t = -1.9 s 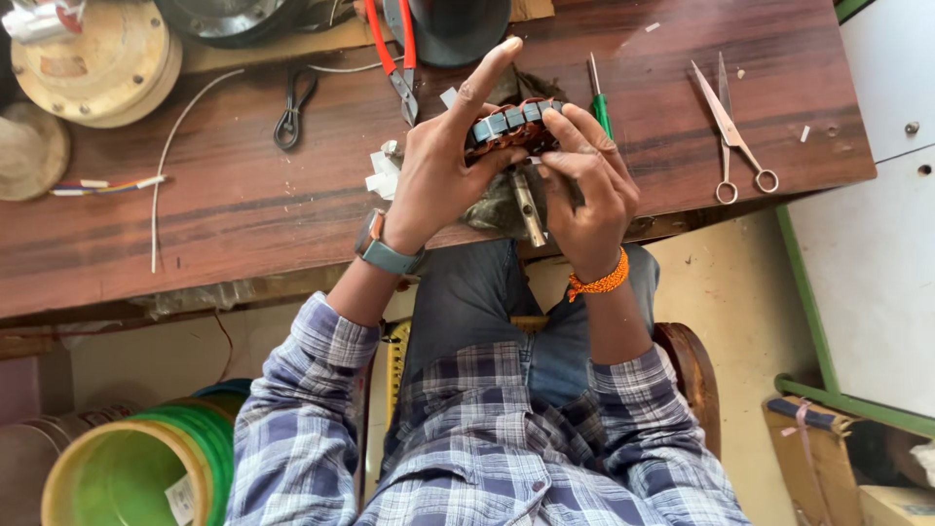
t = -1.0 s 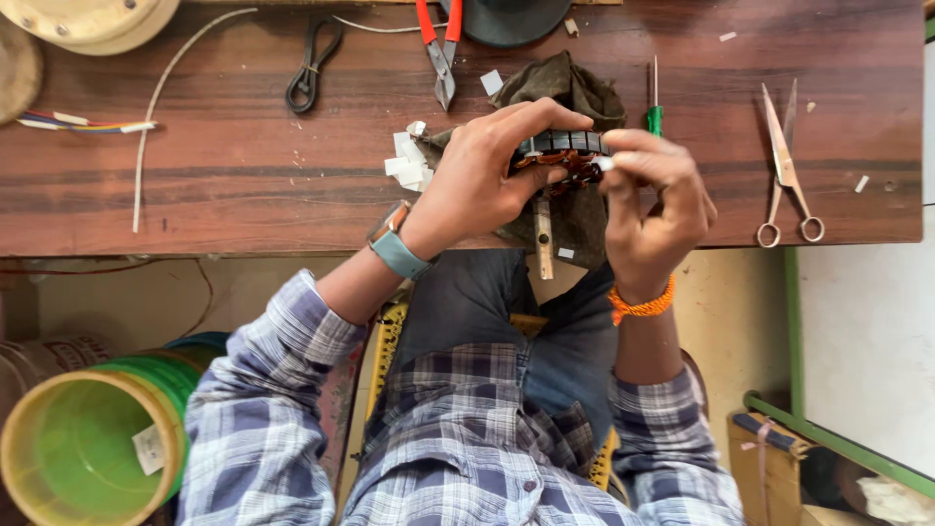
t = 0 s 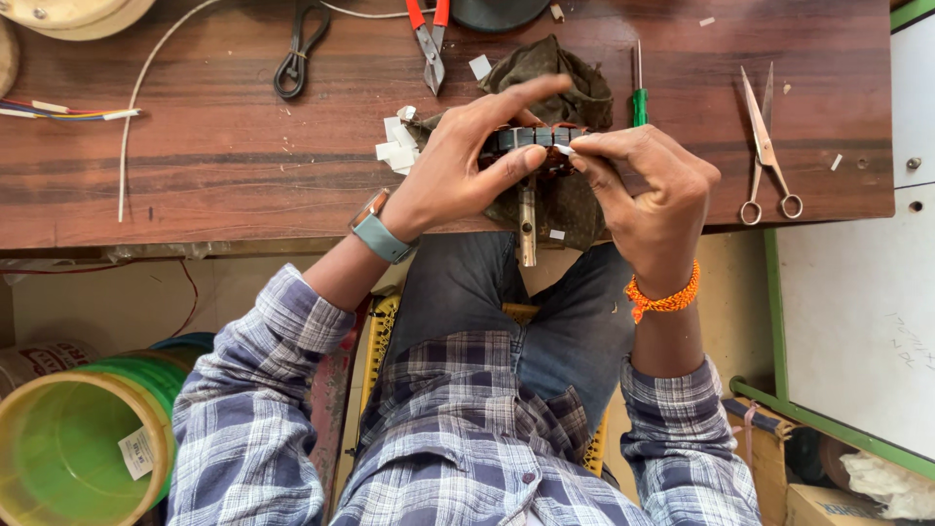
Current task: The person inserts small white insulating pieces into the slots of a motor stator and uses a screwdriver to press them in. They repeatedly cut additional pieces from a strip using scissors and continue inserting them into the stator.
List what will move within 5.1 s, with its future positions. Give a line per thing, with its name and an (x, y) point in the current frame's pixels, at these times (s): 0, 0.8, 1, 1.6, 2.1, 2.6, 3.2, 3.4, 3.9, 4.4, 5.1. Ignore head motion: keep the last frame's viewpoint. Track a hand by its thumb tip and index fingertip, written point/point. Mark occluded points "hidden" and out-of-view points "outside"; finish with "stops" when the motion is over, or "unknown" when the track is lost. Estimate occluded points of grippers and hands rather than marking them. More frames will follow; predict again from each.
motor stator with copper windings: (532, 145) (556, 167) (547, 168) (542, 161) (552, 162) (547, 158) (528, 175) (531, 175) (522, 176) (517, 186) (517, 175)
small white insulating piece: (564, 149) (575, 180) (560, 179) (556, 171) (563, 170) (556, 179) (548, 189) (545, 189) (530, 190) (526, 211) hidden
left hand: (548, 158)/(566, 77) (556, 188)/(569, 143) (546, 189)/(556, 147) (550, 186)/(548, 151) (560, 179)/(542, 154) (554, 180)/(543, 145) (546, 201)/(528, 140) (545, 193)/(528, 141) (531, 186)/(514, 149) (532, 218)/(510, 167) (537, 216)/(517, 178)
right hand: (575, 148)/(583, 133) (589, 196)/(591, 173) (572, 193)/(575, 175) (574, 179)/(565, 165) (579, 181)/(571, 172) (564, 177)/(561, 166) (542, 205)/(559, 149) (541, 203)/(557, 151) (525, 195)/(540, 154) (522, 219)/(543, 163) (527, 214)/(546, 177)

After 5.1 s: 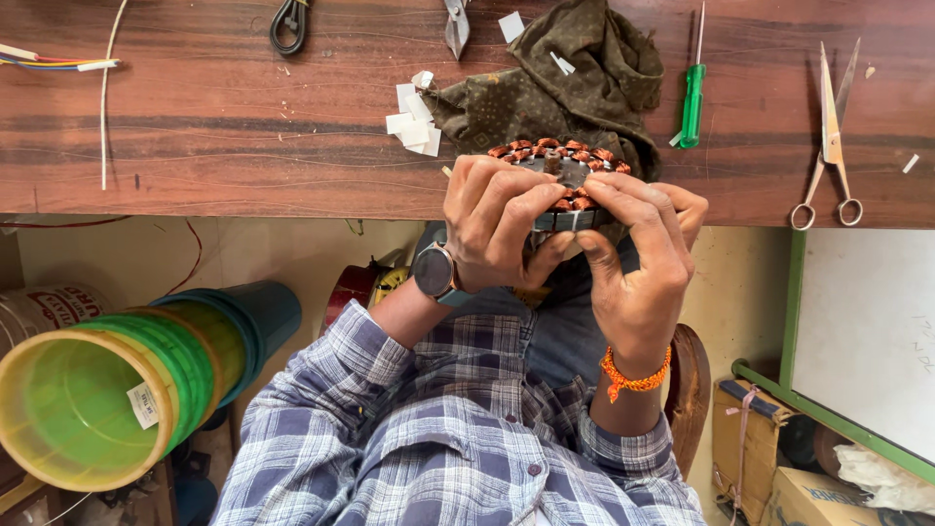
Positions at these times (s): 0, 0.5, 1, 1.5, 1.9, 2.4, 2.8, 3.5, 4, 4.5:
motor stator with copper windings: (558, 181) (563, 185) (585, 193) (578, 213) (592, 204) (589, 206) (587, 203) (581, 208) (599, 179) (603, 186)
green-handled screwdriver: (694, 77) (694, 77) (694, 77) (708, 100) (797, 292) (739, 279) (721, 280) (605, 103) (859, 257) (750, 244)
left hand: (577, 231)/(557, 185) (583, 242)/(582, 177) (600, 224)/(588, 176) (565, 248)/(582, 177) (579, 252)/(605, 198) (595, 258)/(617, 202) (596, 261)/(612, 203) (595, 298)/(619, 265) (607, 236)/(618, 123) (608, 244)/(631, 182)
right hand: (566, 232)/(592, 185) (580, 236)/(606, 181) (611, 236)/(619, 186) (735, 108)/(723, 89) (787, 312)/(934, 269) (721, 284)/(872, 263) (707, 299)/(854, 256) (646, 164)/(676, 142) (842, 273)/(857, 243) (676, 217)/(748, 203)

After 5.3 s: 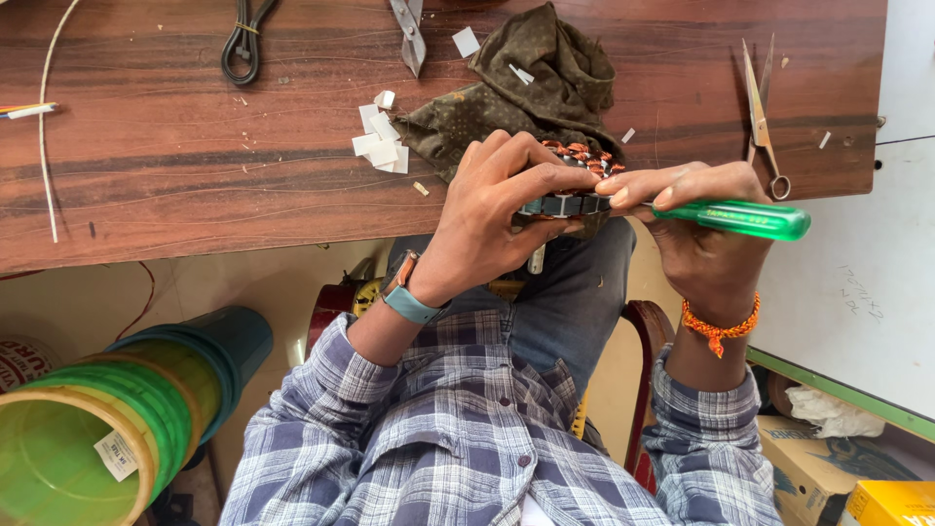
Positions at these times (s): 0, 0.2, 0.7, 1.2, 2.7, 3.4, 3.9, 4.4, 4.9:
motor stator with copper windings: (564, 180) (559, 179) (555, 173) (554, 181) (511, 150) (547, 129) (532, 136) (535, 148) (532, 149)
green-handled screwdriver: (698, 213) (693, 207) (763, 155) (703, 232) (780, 239) (627, 271) (583, 238) (584, 244) (627, 222)
left hand: (576, 229)/(587, 175) (577, 227)/(589, 173) (549, 219)/(570, 170) (545, 239)/(557, 189) (547, 192)/(486, 86) (561, 186)/(534, 81) (543, 219)/(497, 91) (548, 232)/(500, 103) (546, 227)/(506, 108)
right hand: (635, 199)/(675, 191) (622, 194)/(665, 185) (694, 160)/(721, 134) (660, 228)/(701, 208) (768, 245)/(787, 210) (618, 283)/(609, 250) (571, 237)/(577, 198) (562, 243)/(576, 210) (601, 223)/(584, 188)

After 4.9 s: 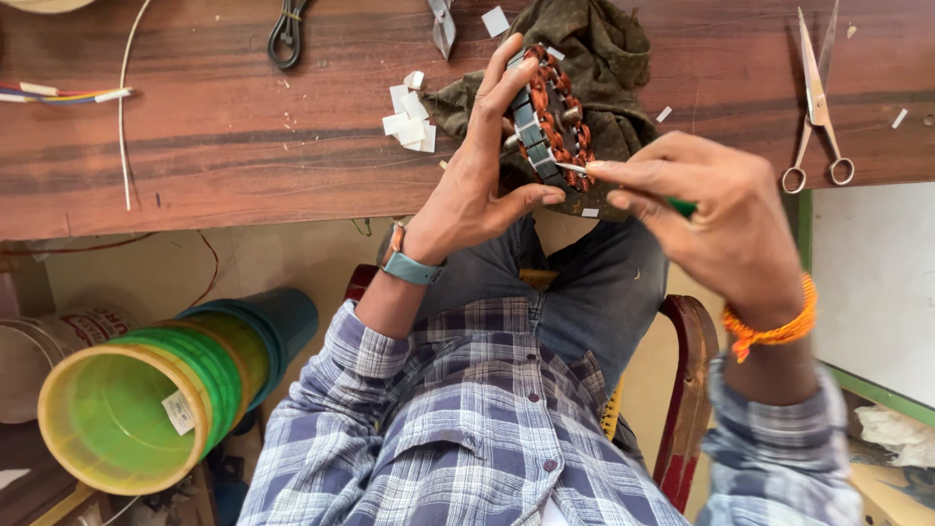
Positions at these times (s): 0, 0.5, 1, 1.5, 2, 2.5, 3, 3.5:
motor stator with copper windings: (548, 120) (550, 118) (551, 112) (618, 104) (631, 127) (631, 126) (631, 126) (629, 99)
green-handled screwdriver: (643, 193) (601, 210) (640, 242) (676, 244) (706, 191) (699, 197) (746, 145) (828, 48)
left hand: (564, 204)/(518, 76) (571, 186)/(511, 60) (601, 181)/(501, 100) (583, 155)/(612, 86) (602, 170)/(634, 110) (598, 162)/(624, 111) (602, 162)/(631, 115) (608, 149)/(611, 63)
right hand: (617, 196)/(597, 157) (586, 202)/(582, 166) (635, 246)/(644, 205) (651, 251)/(673, 208) (687, 201)/(694, 171) (681, 197)/(672, 171) (718, 154)/(695, 131) (843, 24)/(812, 18)

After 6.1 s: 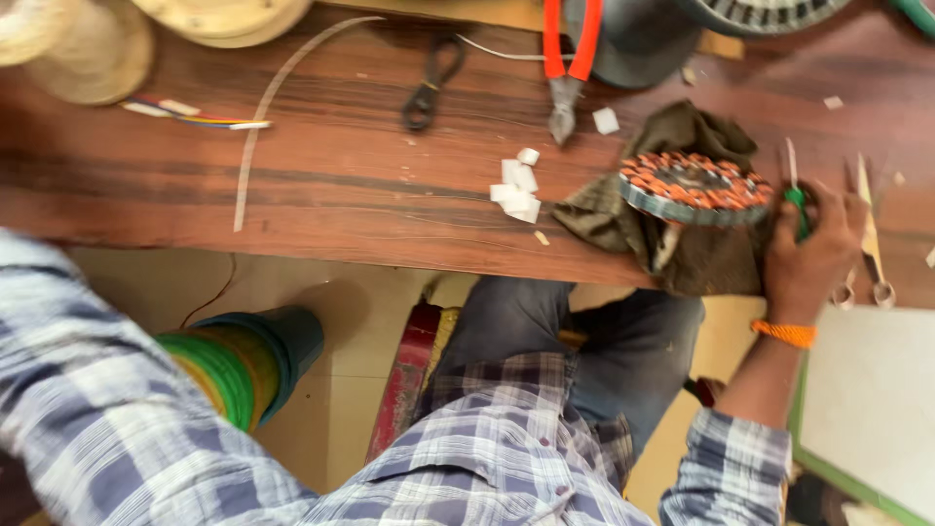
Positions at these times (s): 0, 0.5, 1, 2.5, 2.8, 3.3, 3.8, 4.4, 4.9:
green-handled screwdriver: (795, 196) (803, 194) (810, 199) (861, 269) stops
steel scissors: (868, 240) (868, 240) (868, 240) (877, 251) (879, 254) (835, 395) (639, 388) (644, 380) (649, 393)
small white insulating piece: hidden hidden hidden (514, 291) (558, 309) (610, 333) (630, 345) (640, 349) (640, 368)
right hand: (790, 196)/(799, 179) (791, 214)/(801, 192) (790, 207)/(806, 189) (857, 297)/(887, 287) (846, 311)/(880, 291) (712, 380)/(722, 340) (616, 476)/(579, 395) (626, 464)/(603, 417) (629, 485)/(593, 406)

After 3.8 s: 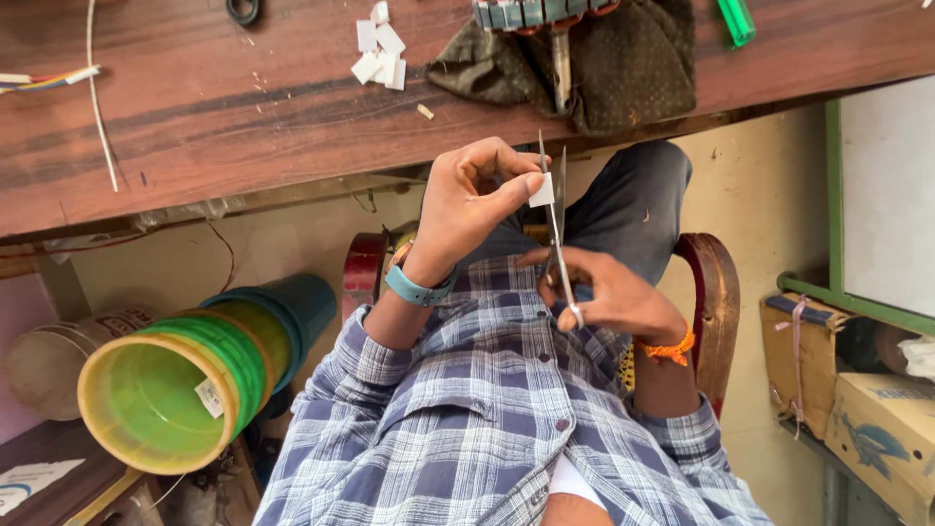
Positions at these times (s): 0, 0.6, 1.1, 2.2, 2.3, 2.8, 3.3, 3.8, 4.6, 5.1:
steel scissors: (555, 234) (562, 225) (562, 234) (725, 211) (700, 207) (657, 213) (557, 247) (565, 239) (639, 214) (563, 242)
small white insulating piece: (541, 190) (542, 188) (547, 209) (550, 202) (559, 224) (563, 231) (546, 211) (549, 206) (513, 141) (530, 160)
left hand: (535, 179)/(534, 177) (532, 176)/(533, 172) (540, 194)/(540, 193) (558, 210)/(569, 166) (557, 227)/(560, 174) (558, 223)/(561, 218) (539, 200)/(543, 199) (542, 197)/(546, 196) (504, 150)/(508, 149) (513, 163)/(519, 157)
right hand: (551, 332)/(520, 266) (563, 318)/(548, 283) (560, 336)/(531, 272) (612, 252)/(625, 196) (589, 244)/(611, 195) (564, 265)/(568, 228) (545, 342)/(520, 274) (567, 334)/(542, 270) (594, 288)/(588, 259) (544, 333)/(536, 272)

